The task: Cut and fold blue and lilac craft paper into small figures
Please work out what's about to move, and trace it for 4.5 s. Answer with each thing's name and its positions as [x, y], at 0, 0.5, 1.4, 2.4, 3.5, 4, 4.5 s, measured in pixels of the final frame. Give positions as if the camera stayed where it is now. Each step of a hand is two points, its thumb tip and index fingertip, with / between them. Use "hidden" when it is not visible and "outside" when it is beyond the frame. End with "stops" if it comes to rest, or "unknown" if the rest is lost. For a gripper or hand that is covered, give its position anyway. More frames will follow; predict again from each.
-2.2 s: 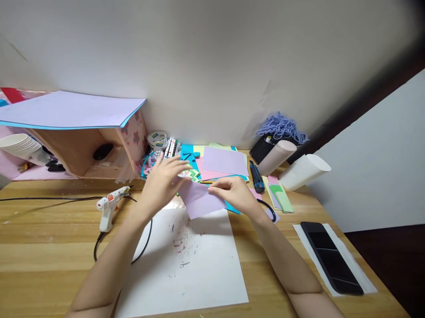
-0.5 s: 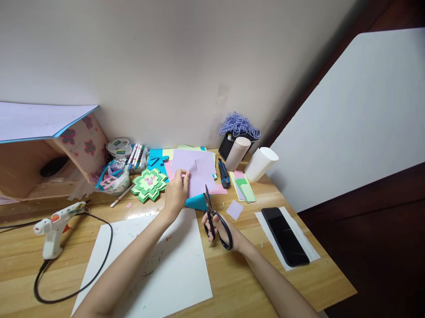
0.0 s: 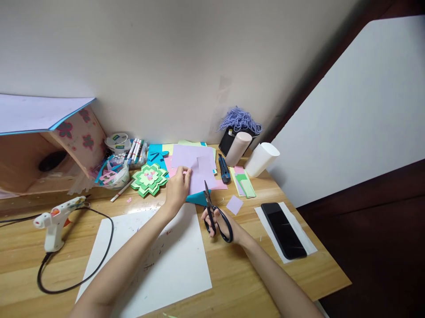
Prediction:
lilac paper sheet: [201, 175] [201, 176] [200, 176] [202, 182] [203, 189] [203, 191] [203, 194]
left hand: [190, 171]/[190, 173] [190, 172]/[190, 173] [189, 171]/[189, 173] [194, 174]/[194, 177] [198, 176]/[196, 186] [201, 178]/[198, 188] [203, 180]/[200, 191]
right hand: [216, 209]/[202, 220] [215, 211]/[202, 219] [208, 211]/[205, 220] [207, 209]/[205, 219] [208, 212]/[204, 222] [207, 209]/[203, 220] [207, 207]/[204, 218]

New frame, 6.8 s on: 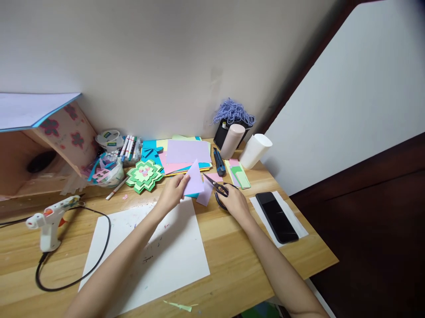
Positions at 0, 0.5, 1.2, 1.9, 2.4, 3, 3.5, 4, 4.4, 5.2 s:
lilac paper sheet: [194, 180] [169, 214] [170, 212] [163, 217] [163, 224] [165, 225] [168, 224] [169, 220] [171, 219] [172, 222]
left hand: [190, 176]/[188, 186] [160, 213]/[160, 222] [173, 226]/[169, 202] [161, 221]/[162, 211] [164, 238]/[173, 231] [162, 229]/[168, 219] [163, 227]/[169, 218] [166, 232]/[176, 224] [166, 225]/[169, 217] [167, 221]/[168, 226]
right hand: [219, 192]/[220, 192] [180, 221]/[179, 220] [174, 214]/[183, 218] [180, 228]/[169, 217] [174, 221]/[179, 225] [176, 232]/[171, 233] [176, 233]/[172, 230] [176, 219]/[176, 219] [176, 218]/[179, 218] [177, 216]/[181, 214]

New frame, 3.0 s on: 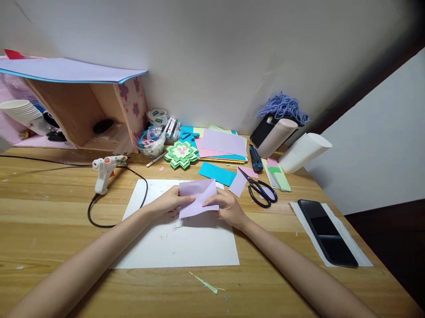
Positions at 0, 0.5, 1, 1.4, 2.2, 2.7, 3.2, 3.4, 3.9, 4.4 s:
lilac paper sheet: [199, 198] [200, 199] [203, 194] [204, 194] [204, 199] [205, 199] [205, 200] [205, 200] [204, 207] [206, 201]
left hand: [197, 199]/[201, 194] [197, 198]/[201, 194] [201, 203]/[209, 201] [202, 196]/[202, 193] [201, 195]/[198, 202] [200, 194]/[198, 202] [200, 193]/[196, 205] [200, 193]/[196, 204] [202, 202]/[195, 211] [199, 199]/[199, 207]
right hand: [208, 208]/[204, 208] [207, 210]/[204, 205] [211, 194]/[209, 196] [210, 194]/[211, 197] [211, 193]/[214, 193] [211, 192]/[214, 194] [212, 192]/[215, 194] [211, 192]/[214, 195] [210, 195]/[211, 197] [205, 205]/[204, 202]

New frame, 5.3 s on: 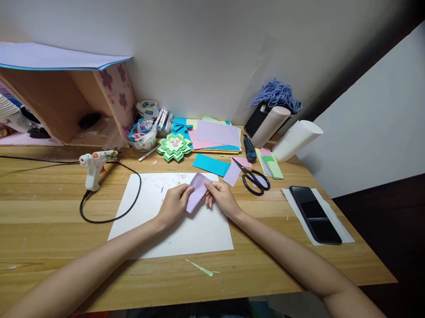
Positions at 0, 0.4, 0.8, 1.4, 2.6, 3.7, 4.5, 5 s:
lilac paper sheet: [197, 192] [198, 193] [199, 190] [197, 198] [197, 197] [197, 181] [195, 187] [190, 190]
left hand: [194, 188]/[191, 199] [195, 188]/[192, 200] [196, 189]/[194, 200] [193, 185]/[192, 190] [194, 190]/[194, 193] [187, 186]/[185, 189] [190, 184]/[189, 179] [193, 186]/[194, 183]
right hand: [205, 182]/[206, 194] [209, 178]/[208, 192] [202, 187]/[203, 195] [202, 187]/[202, 191] [201, 189]/[201, 192] [209, 181]/[209, 173] [207, 182]/[208, 181] [207, 195]/[197, 193]

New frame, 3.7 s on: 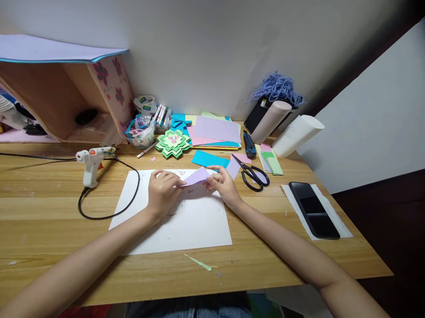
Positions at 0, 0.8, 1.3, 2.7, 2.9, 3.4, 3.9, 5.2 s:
lilac paper sheet: [196, 178] [194, 184] [188, 187] [194, 185] [194, 186] [194, 186] [194, 186] [195, 195]
left hand: [185, 182]/[183, 185] [188, 181]/[187, 175] [191, 183]/[192, 179] [195, 185]/[190, 191] [194, 184]/[190, 190] [193, 183]/[190, 186] [194, 183]/[191, 186] [194, 187]/[189, 198]
right hand: [207, 177]/[208, 169] [205, 179]/[206, 177] [205, 192]/[196, 189] [205, 179]/[210, 172] [205, 179]/[205, 179] [203, 182]/[205, 183] [202, 181]/[206, 185] [199, 187]/[204, 189]

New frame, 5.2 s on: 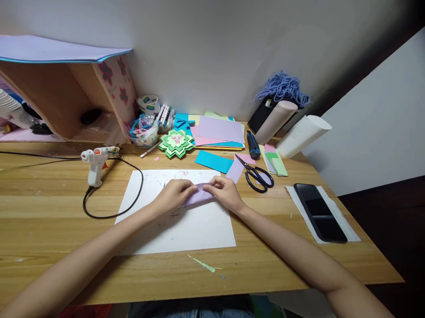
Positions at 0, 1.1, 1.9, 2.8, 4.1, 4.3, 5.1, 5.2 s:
lilac paper sheet: [199, 195] [199, 185] [199, 186] [197, 187] [203, 173] [198, 178] [204, 179] [202, 180]
left hand: [198, 187]/[193, 198] [193, 183]/[194, 189] [193, 183]/[195, 187] [193, 180]/[193, 177] [181, 172]/[182, 178] [196, 186]/[193, 191] [197, 187]/[195, 192] [198, 189]/[197, 191]
right hand: [203, 187]/[208, 189] [198, 188]/[198, 195] [200, 193]/[200, 194] [202, 186]/[203, 187] [208, 177]/[212, 185] [206, 180]/[206, 184] [204, 186]/[207, 191] [203, 188]/[205, 191]

